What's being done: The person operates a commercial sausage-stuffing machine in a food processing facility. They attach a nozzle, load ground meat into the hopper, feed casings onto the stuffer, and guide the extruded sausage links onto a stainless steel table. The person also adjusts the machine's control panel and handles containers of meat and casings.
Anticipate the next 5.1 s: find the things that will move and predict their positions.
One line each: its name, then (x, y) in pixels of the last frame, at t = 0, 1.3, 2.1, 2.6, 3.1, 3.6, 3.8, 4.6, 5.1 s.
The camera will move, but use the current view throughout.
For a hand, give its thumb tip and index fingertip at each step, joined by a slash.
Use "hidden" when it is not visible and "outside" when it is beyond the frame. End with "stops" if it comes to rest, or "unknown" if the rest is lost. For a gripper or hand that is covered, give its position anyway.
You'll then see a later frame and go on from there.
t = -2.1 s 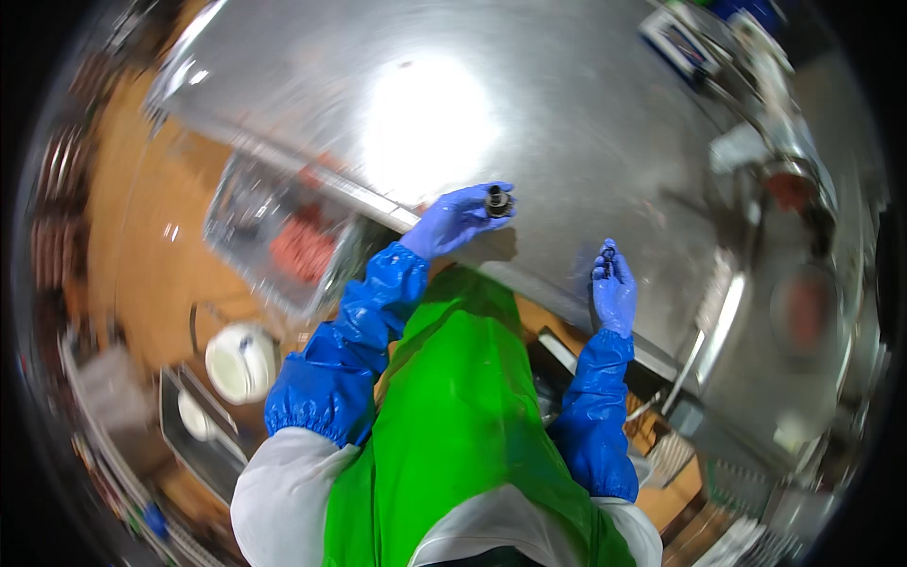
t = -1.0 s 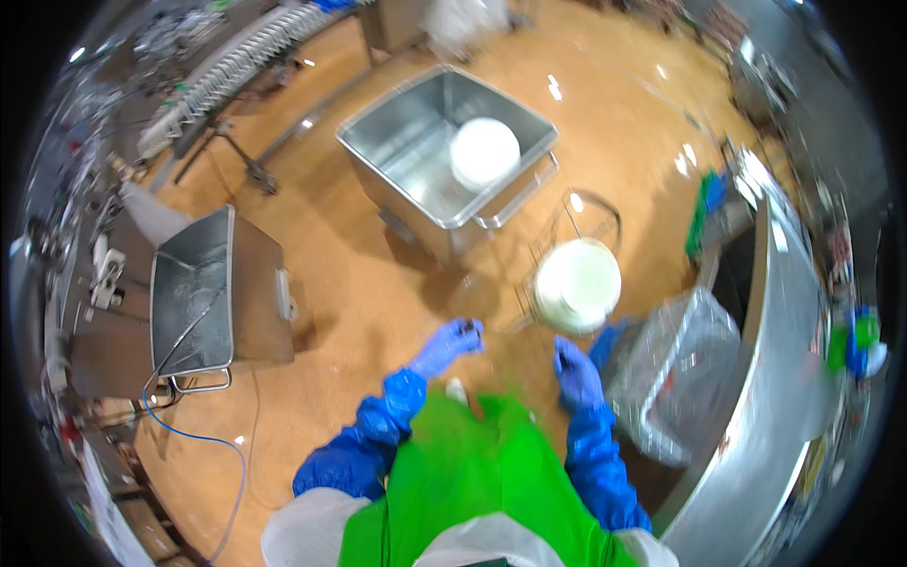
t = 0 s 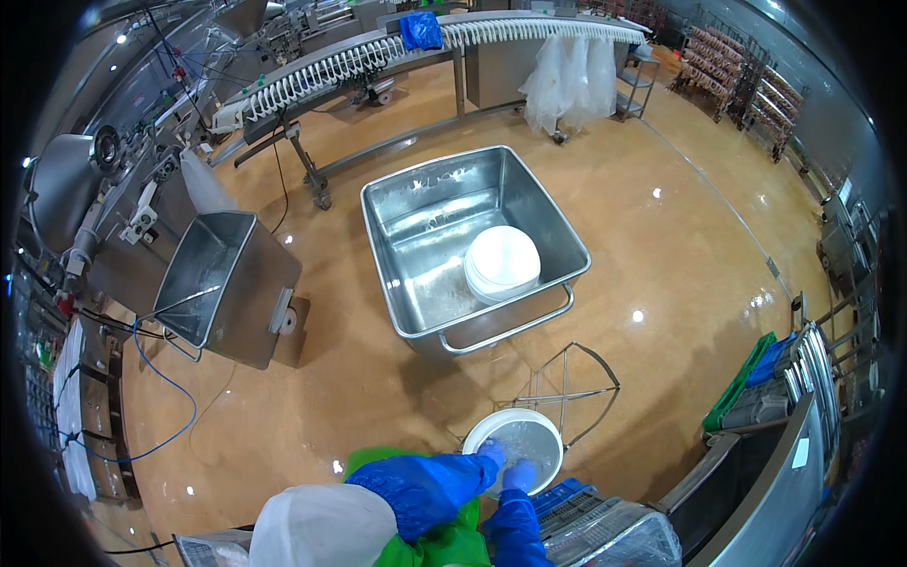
dark metal nozzle fitting: hidden (291, 424) (242, 361) (243, 366) (246, 471) (247, 549) (267, 562) outside hidden
small black ring part: hidden (356, 358) (319, 307) (227, 353) hidden hidden hidden hidden hidden
left hand: (498, 454)/(497, 453) (294, 423)/(298, 416) (244, 363)/(243, 351) (232, 361)/(236, 356) (246, 484)/(239, 473) (249, 562)/(245, 554) outside/(264, 566) outside unknown
right hand: (501, 462)/(514, 460) (369, 338)/(352, 343) (315, 301)/(311, 296) (228, 356)/(221, 355) (245, 475)/(240, 482) (213, 546)/(212, 552) (190, 562)/(192, 564) outside outside

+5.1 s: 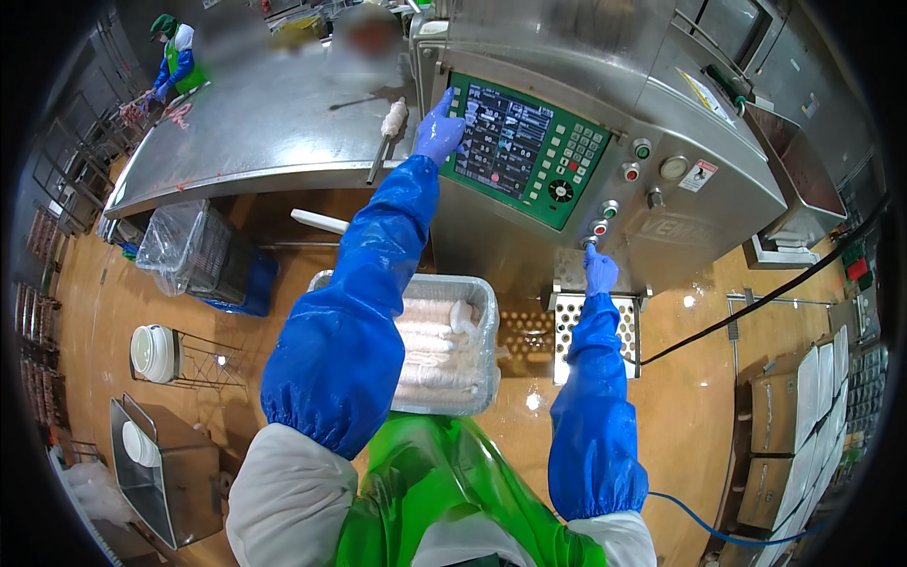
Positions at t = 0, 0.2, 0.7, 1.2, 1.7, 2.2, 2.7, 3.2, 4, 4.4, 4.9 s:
dark metal nozzle fitting: hidden hidden hidden hidden hidden (473, 327) (388, 374) stops
left hand: (464, 120)/(451, 91) (474, 117)/(456, 97) (565, 193)/(573, 149) (566, 201)/(570, 160) (549, 228)/(557, 189) (484, 320)/(499, 307) (392, 361)/(403, 351) (395, 354)/(405, 346) (390, 359)/(401, 351) (388, 358)/(398, 349) (374, 356)/(388, 345)
right hand: (588, 243)/(584, 260) (588, 245)/(583, 259) (587, 245)/(585, 259) (581, 243)/(579, 261) (584, 244)/(582, 260) (581, 241)/(582, 259) (583, 242)/(586, 258) (578, 239)/(581, 253) (578, 242)/(580, 258) (578, 236)/(583, 254) (533, 279)/(530, 285)

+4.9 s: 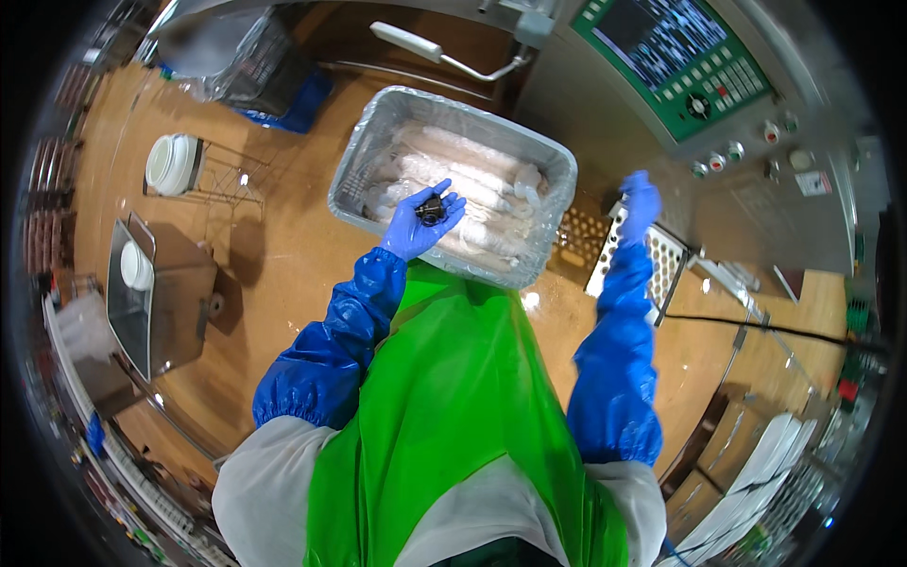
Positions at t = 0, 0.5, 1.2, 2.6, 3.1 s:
dark metal nozzle fitting: (434, 211) (403, 205) (439, 242) (666, 456) (664, 471)
small black ring part: (422, 213) (399, 212) (477, 310) (666, 466) hidden
blue hose: (694, 546) (694, 546) (694, 546) (714, 549) (678, 551)
left hand: (429, 188)/(448, 181) (388, 183)/(415, 176) (448, 229)/(464, 241) (669, 461)/(663, 460) (665, 476)/(660, 475)
right hand: (628, 176)/(621, 181) (405, 217)/(395, 197) (480, 314)/(485, 308) (667, 470)/(662, 468) (611, 528)/(609, 522)

